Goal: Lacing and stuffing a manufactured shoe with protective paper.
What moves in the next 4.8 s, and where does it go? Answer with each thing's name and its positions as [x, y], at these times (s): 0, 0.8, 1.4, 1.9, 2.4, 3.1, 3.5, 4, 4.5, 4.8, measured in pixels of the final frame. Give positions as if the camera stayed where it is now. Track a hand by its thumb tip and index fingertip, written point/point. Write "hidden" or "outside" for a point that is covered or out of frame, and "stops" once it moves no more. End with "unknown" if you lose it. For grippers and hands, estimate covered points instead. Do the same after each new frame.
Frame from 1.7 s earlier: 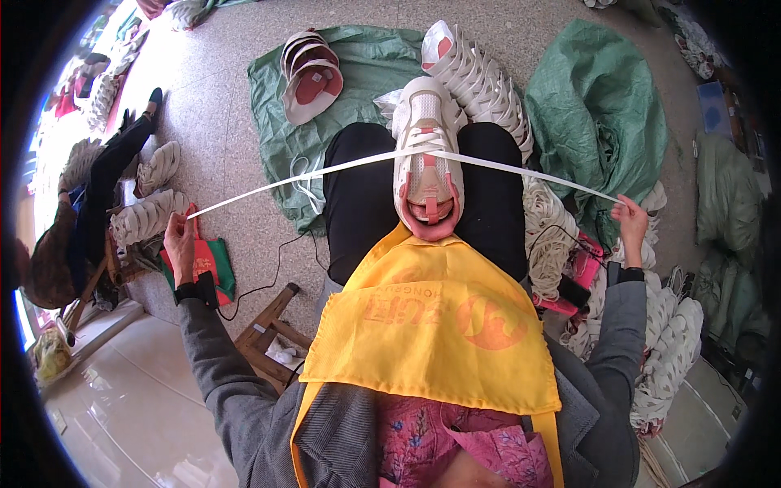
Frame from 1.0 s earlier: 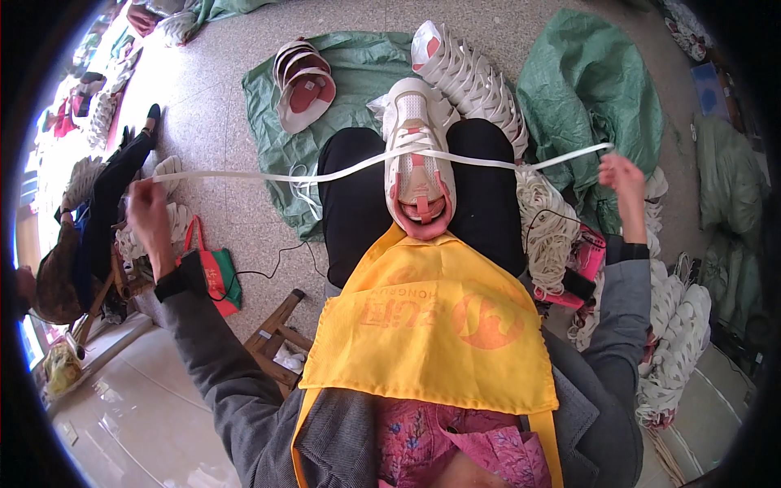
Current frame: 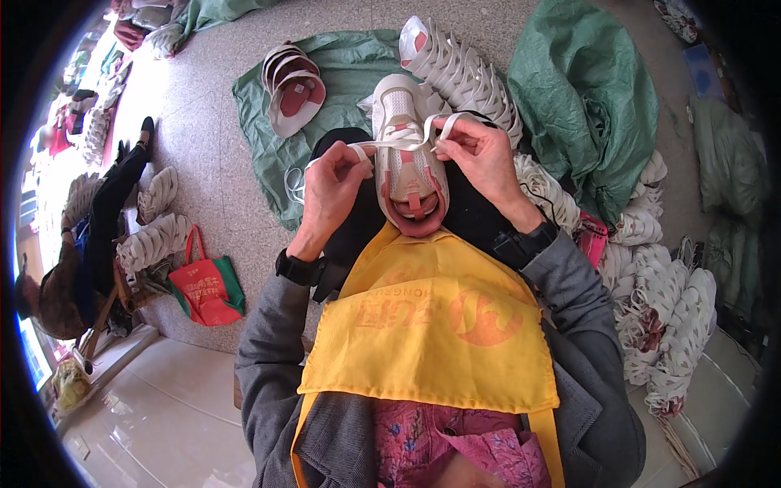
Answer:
left hand: [366, 163]/[360, 166] [371, 151]/[365, 154] [376, 153]/[366, 156] [382, 151]/[371, 153] [386, 159]/[369, 159] [385, 163]/[378, 150] stops
right hand: [439, 142]/[432, 126] [432, 147]/[435, 139] [435, 146]/[439, 139] [434, 144]/[438, 139] [439, 151]/[451, 139] [443, 156]/[438, 142] [440, 157]/[438, 149] [412, 192]/[409, 183] [394, 159]/[394, 151] [395, 156]/[395, 148]

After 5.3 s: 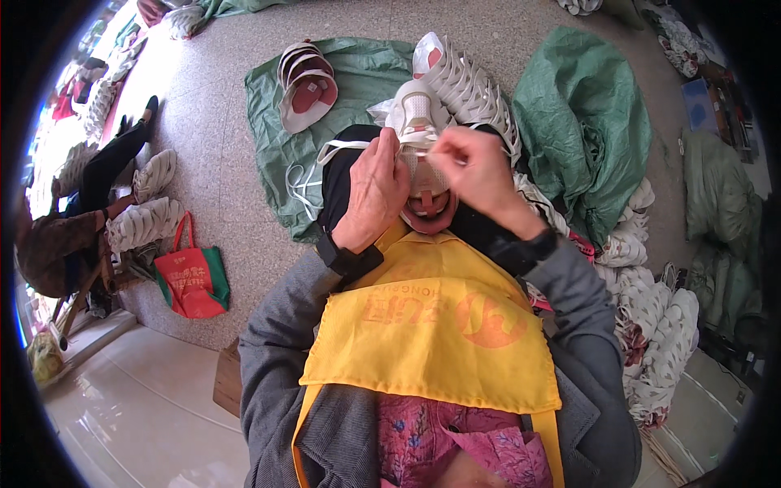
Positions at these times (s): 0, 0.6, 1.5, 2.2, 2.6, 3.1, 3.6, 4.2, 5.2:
left hand: [398, 159]/[394, 145] [438, 159]/[433, 148] [431, 147]/[429, 141] [215, 207]/[214, 211] [356, 174]/[353, 159] [388, 163]/[386, 153] [397, 152]/[389, 154] [405, 165]/[385, 156] [405, 165]/[392, 165]
right hand: [438, 154]/[440, 152] [432, 125]/[436, 134] [442, 137]/[444, 142] [608, 167]/[609, 175] [524, 154]/[520, 151] [472, 167]/[478, 162] [471, 166]/[479, 162] [498, 170]/[504, 175] [446, 155]/[440, 150]

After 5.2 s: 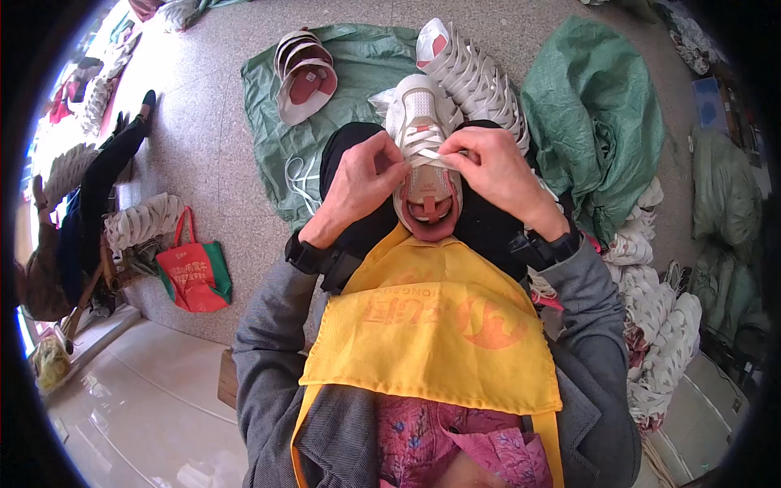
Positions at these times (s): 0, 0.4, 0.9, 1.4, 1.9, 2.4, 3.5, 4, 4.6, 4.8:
left hand: [407, 165]/[394, 165] [410, 162]/[397, 154] [362, 177]/[343, 175] [307, 203]/[288, 204] [343, 198]/[330, 193] [356, 172]/[342, 191] [395, 116]/[396, 104] [371, 141]/[362, 144] [320, 144]/[305, 145] [372, 166]/[377, 143]
right hand: [451, 156]/[445, 150] [454, 158]/[458, 144] [442, 171]/[454, 142] [440, 169]/[444, 141] [448, 168]/[458, 151] [451, 168]/[457, 168] [453, 186]/[455, 185] [499, 173]/[493, 170] [480, 183]/[474, 179] [447, 185]/[451, 180]

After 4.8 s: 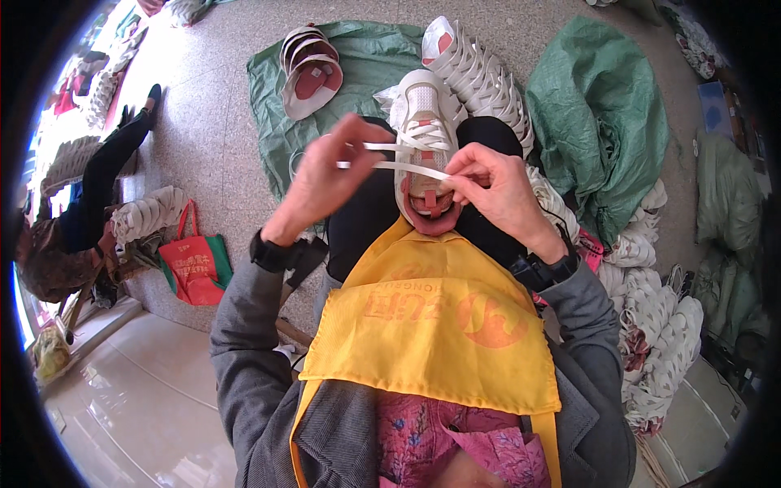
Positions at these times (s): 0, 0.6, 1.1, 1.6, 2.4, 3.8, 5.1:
white shoelace: [417, 149] [413, 141] [415, 142] [416, 141] [417, 140] [426, 134] [425, 130]
left hand: [375, 159]/[379, 137] [424, 190]/[416, 182] [406, 167]/[400, 170] [408, 167]/[402, 168] [411, 164]/[403, 167] [421, 153]/[421, 149] [430, 148]/[417, 145]
right hand: [448, 179]/[452, 175] [428, 189]/[437, 177] [444, 201]/[446, 187] [435, 207]/[436, 199] [445, 200]/[443, 190] [452, 197]/[446, 191] [450, 146]/[450, 142]

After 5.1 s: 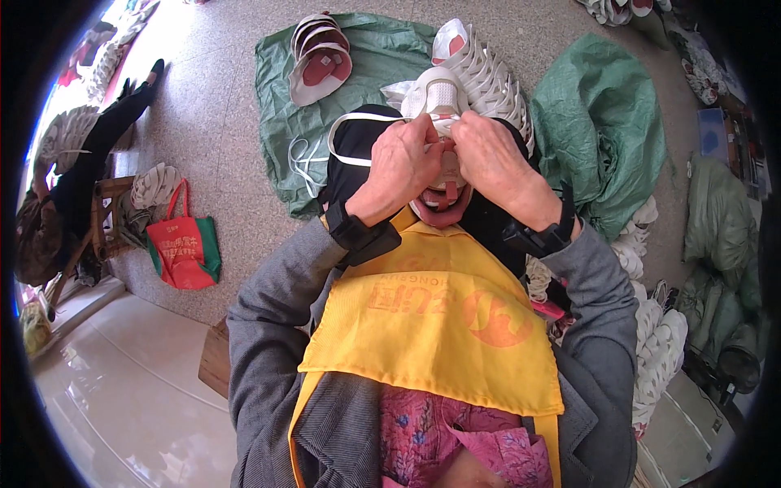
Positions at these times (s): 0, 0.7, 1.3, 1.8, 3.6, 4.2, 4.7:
white shoelace: [437, 124] [436, 132] [438, 138] [443, 136] [451, 142] [445, 135] [445, 136]
left hand: [441, 143]/[427, 139] [361, 115]/[357, 106] [416, 139]/[416, 122] [414, 127]/[414, 117] [439, 149]/[431, 142] [434, 184]/[426, 167] [443, 198]/[445, 187]
right hand: [460, 143]/[460, 140] [519, 135]/[516, 142] [636, 164]/[628, 158] [582, 166]/[579, 161] [531, 139]/[528, 144] [465, 154]/[471, 154] [466, 150]/[474, 151]

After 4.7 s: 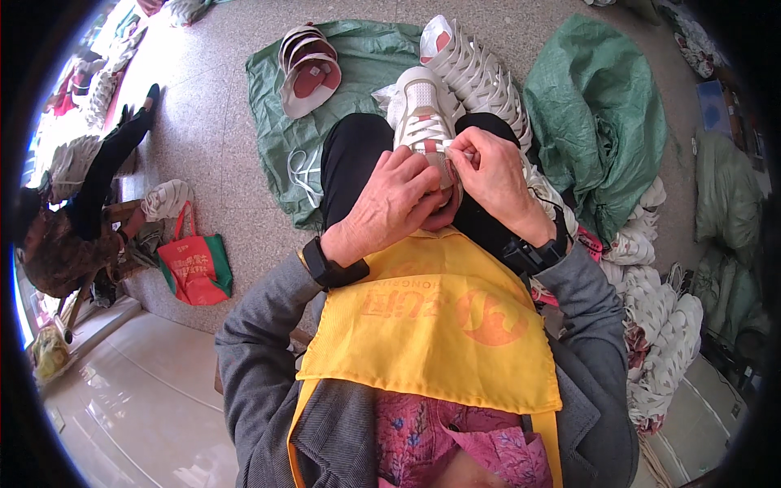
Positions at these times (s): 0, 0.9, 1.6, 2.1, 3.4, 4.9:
left hand: [434, 200]/[433, 189] [431, 196]/[426, 192] [412, 150]/[411, 142] [413, 149]/[410, 144] [250, 195]/[243, 192] [285, 187]/[279, 187]
right hand: [453, 148]/[462, 149] [438, 143]/[442, 150] [434, 143]/[437, 146] [437, 144]/[445, 139] [470, 148]/[466, 138] [577, 154]/[579, 148]

